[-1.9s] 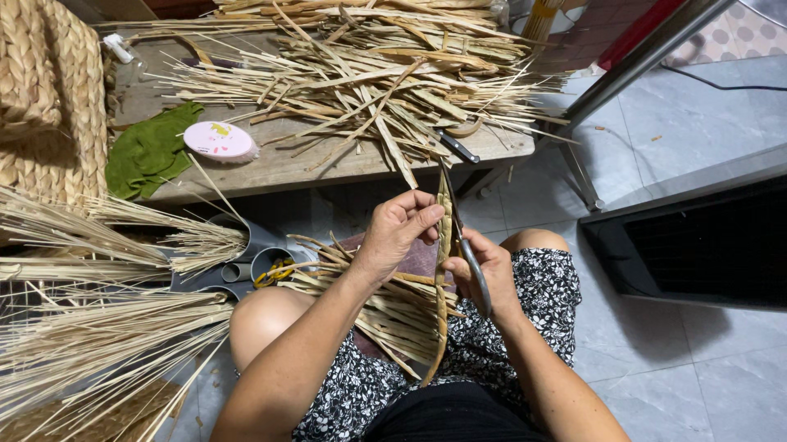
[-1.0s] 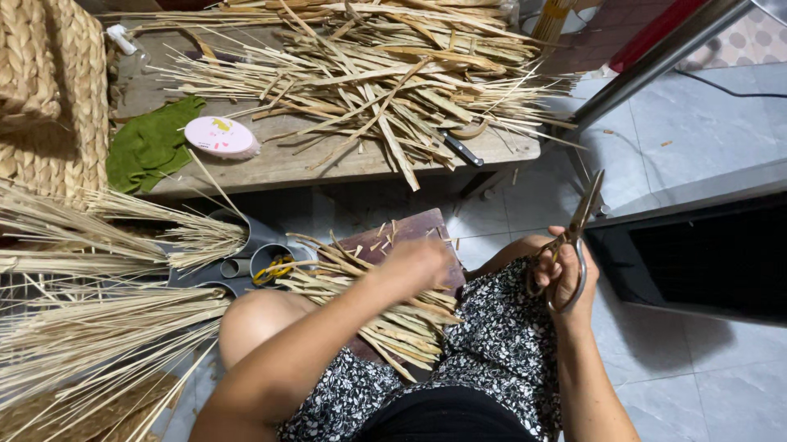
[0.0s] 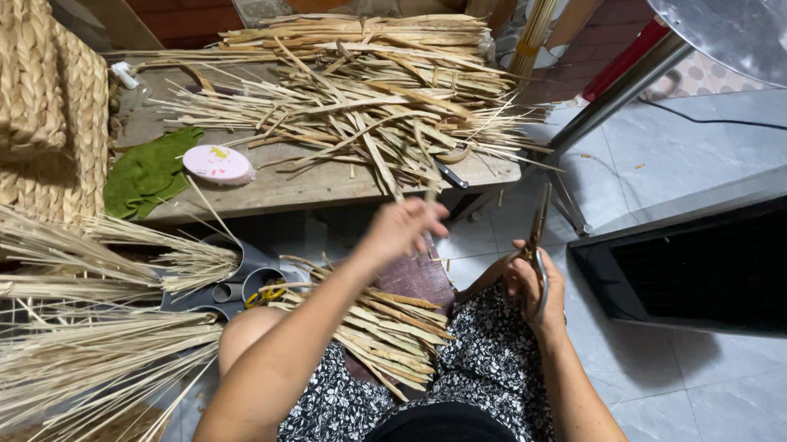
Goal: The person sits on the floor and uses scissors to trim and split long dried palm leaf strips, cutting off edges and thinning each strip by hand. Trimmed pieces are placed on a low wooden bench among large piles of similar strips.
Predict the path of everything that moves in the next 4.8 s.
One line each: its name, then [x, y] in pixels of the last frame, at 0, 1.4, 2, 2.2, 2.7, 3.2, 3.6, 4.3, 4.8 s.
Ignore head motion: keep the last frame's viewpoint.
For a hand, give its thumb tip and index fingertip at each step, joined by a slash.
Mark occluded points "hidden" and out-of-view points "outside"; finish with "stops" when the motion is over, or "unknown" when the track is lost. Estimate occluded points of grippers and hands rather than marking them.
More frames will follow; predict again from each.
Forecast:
large metal scissors: [535, 252] [467, 261] [451, 264] [450, 263] [460, 259] [463, 246] [460, 256] [453, 262] [453, 258]
slim tan dried leaf strip: [432, 199] [431, 268] [427, 278] [428, 277] [431, 275] [437, 266] [435, 261] [441, 288] [440, 287]
left hand: [432, 215]/[442, 216] [427, 222]/[425, 223] [430, 235]/[431, 234] [432, 235]/[432, 235] [431, 235]/[434, 234] [421, 222]/[435, 217] [422, 226]/[427, 225] [427, 230]/[435, 228] [430, 232]/[437, 229]
right hand: [518, 260]/[515, 244] [445, 285]/[460, 239] [430, 286]/[446, 239] [429, 286]/[447, 240] [436, 277]/[444, 243] [437, 273]/[444, 240] [441, 272]/[444, 241] [435, 284]/[437, 257] [439, 280]/[436, 255]

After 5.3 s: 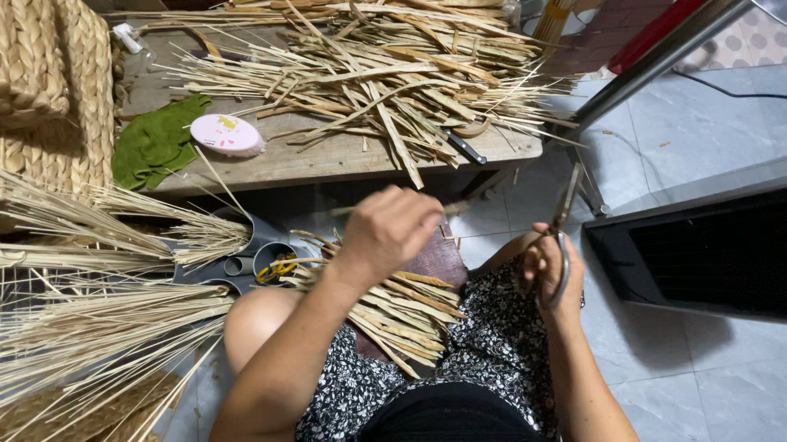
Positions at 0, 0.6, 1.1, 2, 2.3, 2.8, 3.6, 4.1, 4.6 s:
large metal scissors: [555, 236] [567, 237] [570, 232] [523, 193] [501, 194] [462, 237] [462, 235] [473, 229] [470, 229]
brown-edged dried leaf strip: hidden hidden hidden [461, 216] [441, 227] [450, 243] [453, 264] [450, 259] [456, 265]
left hand: [437, 212]/[434, 216] [415, 137]/[417, 132] [403, 95]/[401, 91] [456, 234]/[442, 221] [454, 211]/[452, 204] [443, 201]/[443, 198] [446, 202]/[446, 202] [443, 201]/[442, 201] [445, 210]/[458, 206]
right hand: [547, 238]/[537, 228] [572, 242]/[551, 225] [574, 242]/[550, 224] [485, 205]/[502, 174] [468, 212]/[478, 180] [439, 253]/[451, 216] [440, 254]/[449, 222] [445, 247]/[454, 222] [452, 259]/[441, 232]

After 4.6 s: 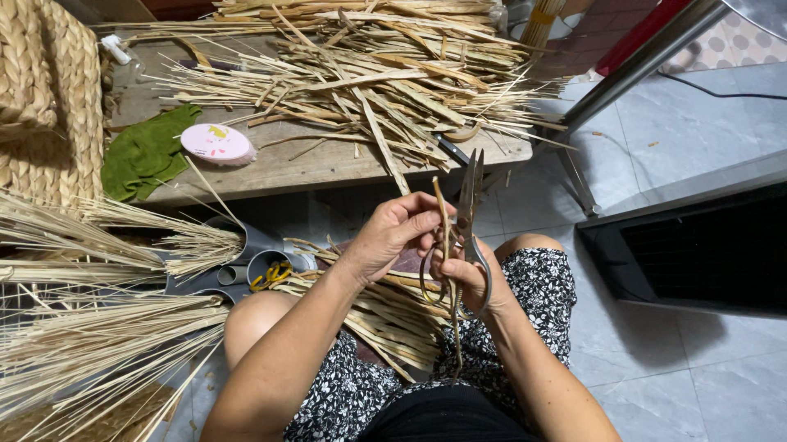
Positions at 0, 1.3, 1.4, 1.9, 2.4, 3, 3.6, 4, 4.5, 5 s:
large metal scissors: [462, 233] [452, 241] [452, 241] [522, 238] [569, 240] [561, 244] [562, 242] [550, 242] [524, 206] [464, 222]
brown-edged dried leaf strip: [449, 270] [434, 272] [433, 272] [405, 219] hidden hidden hidden hidden hidden hidden
wide pale dried leaf strip: [365, 79] [365, 79] [365, 79] [365, 79] [365, 79] [365, 79] [417, 101] [441, 211] [466, 260] [435, 279]
left hand: [436, 216]/[449, 211] [433, 210]/[430, 210] [432, 211]/[430, 211] [422, 214]/[421, 213] [430, 262]/[433, 251] [367, 81]/[370, 64] [406, 101]/[410, 106] [435, 215]/[441, 202] [453, 277]/[456, 269] [442, 211]/[443, 207]
right hand: [444, 264]/[433, 237] [432, 256]/[432, 242] [434, 255]/[433, 243] [513, 238]/[502, 234] [562, 240]/[549, 233] [546, 248]/[542, 236] [544, 244]/[541, 233] [529, 243]/[531, 229] [501, 216]/[512, 198] [440, 239]/[451, 210]

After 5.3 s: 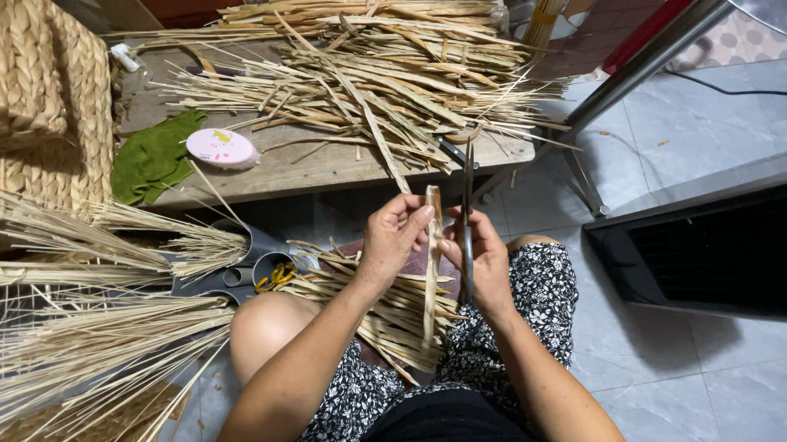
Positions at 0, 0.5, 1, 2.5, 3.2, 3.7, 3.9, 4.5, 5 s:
large metal scissors: [467, 223] [447, 242] [444, 242] [454, 246] [454, 246] [522, 241] [556, 250] [553, 247] [552, 245]
wide pale dried leaf strip: [432, 268] [430, 263] [433, 264] [438, 284] [432, 287] [387, 256] [368, 243] hidden hidden
long pale dried leaf strip: [381, 144] [381, 144] [381, 144] [381, 144] [381, 144] [381, 144] [381, 144] [381, 144] [385, 111]
left hand: [429, 209]/[432, 209] [419, 205]/[420, 204] [418, 202]/[421, 204] [432, 216]/[430, 209] [431, 219]/[430, 213] [411, 213]/[409, 202] [455, 273]/[457, 264] [412, 198]/[417, 191] [430, 157]/[436, 149]
right hand: [440, 243]/[450, 214] [424, 265]/[448, 222] [423, 263]/[445, 225] [436, 268]/[438, 240] [437, 263]/[437, 250] [509, 244]/[499, 239] [547, 249]/[535, 243] stops

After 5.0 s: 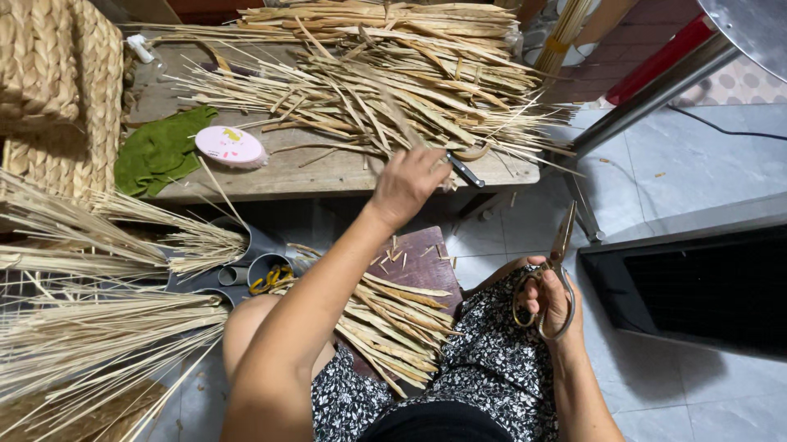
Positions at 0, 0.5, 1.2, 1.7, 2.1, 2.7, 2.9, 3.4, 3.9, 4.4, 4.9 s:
large metal scissors: [552, 268] [517, 274] [453, 253] [453, 257] [468, 254] [472, 242] [465, 252] [458, 256] [460, 253] [543, 257] [566, 267]
long pale dried leaf strip: [402, 125] [412, 239] [430, 267] [435, 280] [434, 277] [437, 302] [434, 310] [428, 319] [424, 316] [406, 281] hidden
left hand: [439, 172]/[445, 165] [429, 190]/[433, 178] [424, 204]/[427, 199] [428, 206]/[431, 204] [430, 207]/[432, 206] [439, 215]/[443, 207] [438, 218]/[438, 212] [439, 219]/[439, 212] [439, 220]/[438, 214] [467, 283]/[467, 277] [417, 209]/[419, 202]
right hand: [549, 270]/[533, 261] [499, 281]/[502, 256] [426, 277]/[452, 225] [427, 277]/[448, 232] [440, 267]/[448, 238] [442, 266]/[454, 234] [441, 268]/[451, 232] [440, 273]/[445, 239] [442, 271]/[444, 245] [532, 259]/[526, 244] [559, 270]/[554, 254]

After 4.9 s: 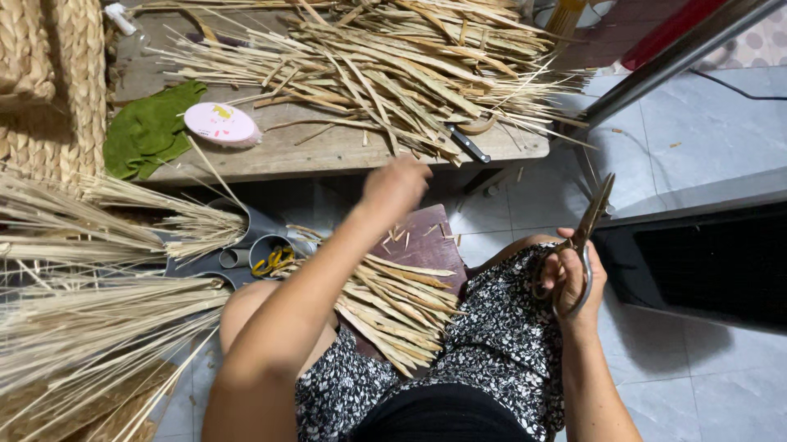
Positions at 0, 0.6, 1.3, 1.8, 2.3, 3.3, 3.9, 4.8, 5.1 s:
large metal scissors: [575, 246] [568, 244] [501, 241] [489, 243] [480, 242] [487, 246] [476, 242] [503, 234] [566, 240]
narrow golden dried leaf strip: hidden [388, 130] [461, 225] [466, 235] [462, 247] [462, 279] [455, 300] [441, 288] hidden
left hand: [419, 187]/[422, 180] [400, 132]/[400, 127] [466, 216]/[464, 223] [471, 231]/[467, 237] [464, 219]/[465, 223] [456, 215]/[459, 218] [457, 218]/[459, 214] [454, 212]/[456, 207] [446, 237]/[448, 232]
right hand: [568, 249]/[563, 232] [550, 250]/[552, 233] [480, 259]/[489, 223] [465, 255]/[479, 217] [455, 259]/[471, 221] [460, 257]/[471, 222] [456, 265]/[463, 230] [490, 247]/[483, 226] [563, 242]/[550, 227]

